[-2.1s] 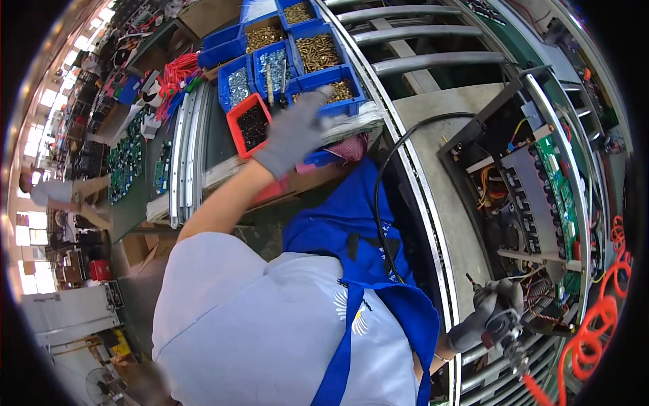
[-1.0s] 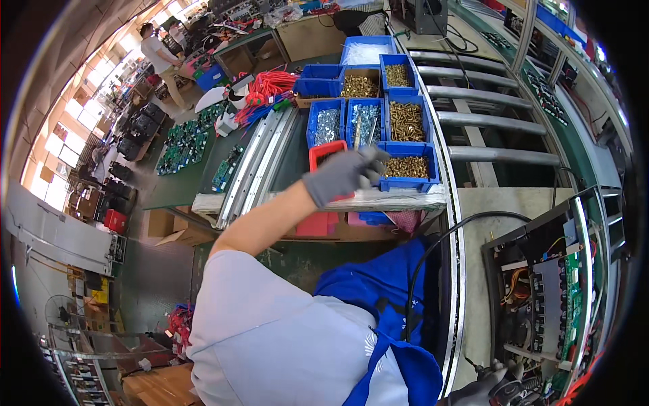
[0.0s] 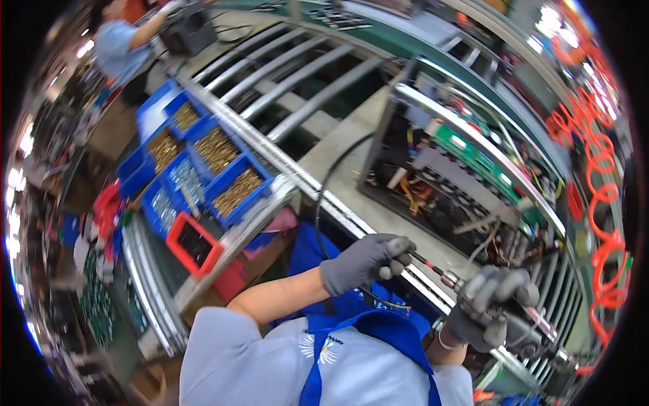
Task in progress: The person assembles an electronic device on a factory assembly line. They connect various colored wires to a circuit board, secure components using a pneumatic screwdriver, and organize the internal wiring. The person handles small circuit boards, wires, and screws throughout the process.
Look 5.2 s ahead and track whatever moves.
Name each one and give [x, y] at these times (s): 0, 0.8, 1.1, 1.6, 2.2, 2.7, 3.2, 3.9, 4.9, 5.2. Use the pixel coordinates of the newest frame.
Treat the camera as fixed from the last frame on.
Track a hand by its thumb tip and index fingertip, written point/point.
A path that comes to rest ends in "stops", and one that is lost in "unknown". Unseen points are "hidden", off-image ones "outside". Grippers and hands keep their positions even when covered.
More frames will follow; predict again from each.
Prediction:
pneumatic screwdriver: [507, 320] [546, 289] [553, 262] [550, 174] [475, 41] outside outside outside [523, 373] [520, 371]
open black device chassis with circuit boards: [461, 173] [461, 173] [459, 170] [452, 172] [466, 173] [460, 157] [459, 157] [464, 176] [494, 203] [494, 203]
left hand: [406, 239]/[414, 252] [422, 137]/[417, 125] [425, 133]/[417, 132] [418, 107]/[407, 110] [415, 101]/[411, 83] [423, 110]/[415, 104] [419, 110]/[416, 103] [398, 84]/[402, 81] [471, 251]/[461, 261] [469, 238]/[465, 254]
right hand: [498, 322]/[531, 282] [548, 299]/[584, 242] [542, 254]/[571, 185] [539, 134]/[528, 92] outside outside outside outside [519, 375]/[553, 363] [516, 376]/[554, 363]

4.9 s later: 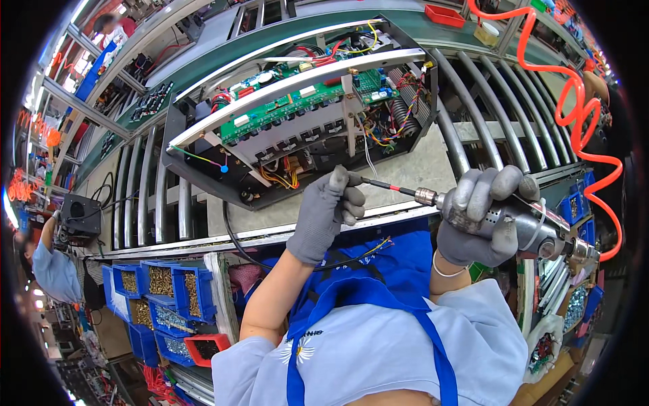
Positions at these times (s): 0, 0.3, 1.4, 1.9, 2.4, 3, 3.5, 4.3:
pneumatic screwdriver: [504, 221] [496, 225] [538, 235] [574, 182] [529, 32] [461, 15] [419, 10] [486, 190]
open black device chassis with circuit boards: [299, 117] [299, 117] [311, 125] [314, 120] [311, 114] [308, 115] [300, 119] [303, 118]
left hand: [342, 170]/[355, 181] [330, 163]/[351, 172] [360, 76]/[351, 56] [417, 71]/[416, 23] [436, 72]/[388, 45] [433, 69]/[402, 34] [429, 72]/[397, 36] [433, 199]/[438, 161]
right hand: [503, 226]/[535, 175] [499, 231]/[534, 177] [545, 247]/[578, 205] [587, 188]/[604, 136] [514, 2]/outside outside outside [434, 207]/[429, 150]

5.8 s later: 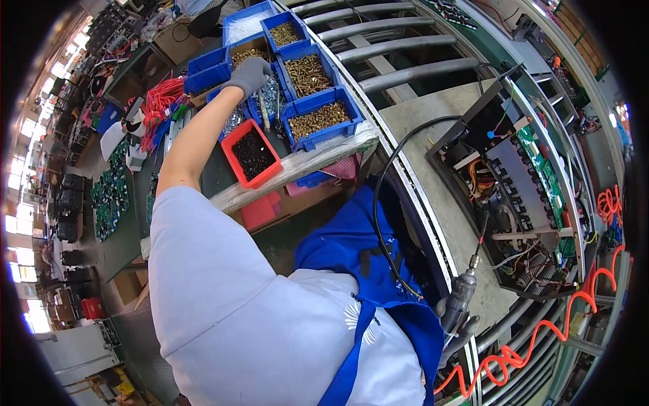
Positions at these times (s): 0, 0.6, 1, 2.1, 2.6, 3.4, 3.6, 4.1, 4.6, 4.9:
pneumatic screwdriver: [457, 304] [469, 295] [492, 302] [518, 321] [512, 315] [515, 324] [517, 325] [519, 321] [497, 281] [495, 237]
open black device chassis with circuit boards: [517, 188] [517, 188] [517, 188] [525, 192] [527, 195] [532, 199] [535, 198] [540, 202] [537, 185] [537, 185]
left hand: [265, 78]/[269, 72] [252, 73]/[258, 68] [317, 26]/[333, 24] [572, 224]/[574, 222] [568, 211]/[571, 215] [569, 211]/[572, 216] [569, 211]/[572, 216] [572, 213]/[575, 220] [546, 76]/[555, 81] [541, 77]/[549, 83]
right hand: [477, 322]/[448, 305] [485, 316]/[464, 283] [502, 334]/[481, 281] [527, 330]/[517, 302] [505, 316]/[524, 296] [529, 329]/[519, 303] [536, 330]/[524, 305] [537, 330]/[524, 307] [508, 297]/[495, 256] [502, 240]/[493, 213]

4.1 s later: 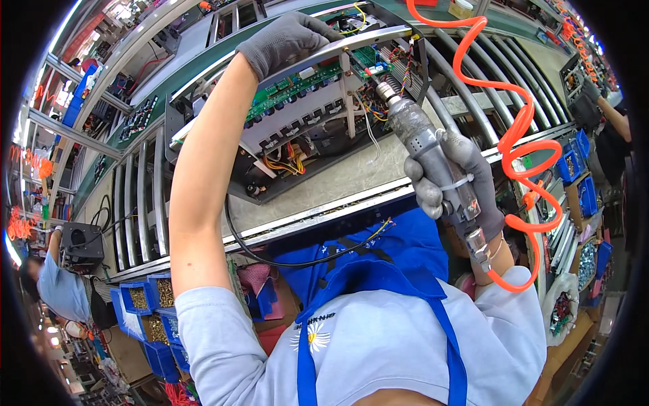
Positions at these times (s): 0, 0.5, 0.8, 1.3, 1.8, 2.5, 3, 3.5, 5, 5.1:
pneumatic screwdriver: [431, 160] [386, 204] [346, 199] [354, 202] [343, 212] [344, 211] [335, 223] [333, 217] hidden hidden
open black device chassis with circuit boards: [302, 104] [277, 114] [277, 114] [279, 117] [287, 116] [293, 115] [295, 115] [298, 113] stops
left hand: [326, 48]/[336, 40] [179, 67]/[187, 52] [174, 83]/[183, 67] [217, 100]/[228, 88] [223, 106]/[231, 93] [223, 107]/[230, 96] [210, 111]/[224, 98] [212, 110]/[225, 97] [172, 164]/[159, 143] [183, 184]/[162, 166]
right hand: [450, 132]/[416, 150] [375, 222]/[344, 192] [307, 221]/[297, 188] [306, 231]/[302, 181] [287, 245]/[298, 191] [288, 250]/[299, 187] [274, 243]/[277, 216] [268, 244]/[279, 209] [479, 166]/[476, 163] [479, 167]/[476, 163]

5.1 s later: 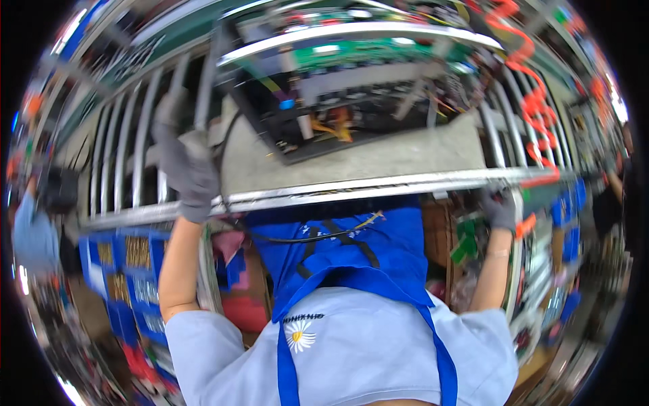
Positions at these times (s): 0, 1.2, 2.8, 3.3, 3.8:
black power cable: [228, 211] [225, 164] [370, 75] [81, 70] outside
left hand: [207, 120]/[181, 94] [163, 168]/[167, 159] [248, 102]/[186, 67] [118, 69]/[121, 65] [190, 25]/[191, 24]
right hand: [499, 180]/[497, 175] [542, 193]/[526, 218] unknown

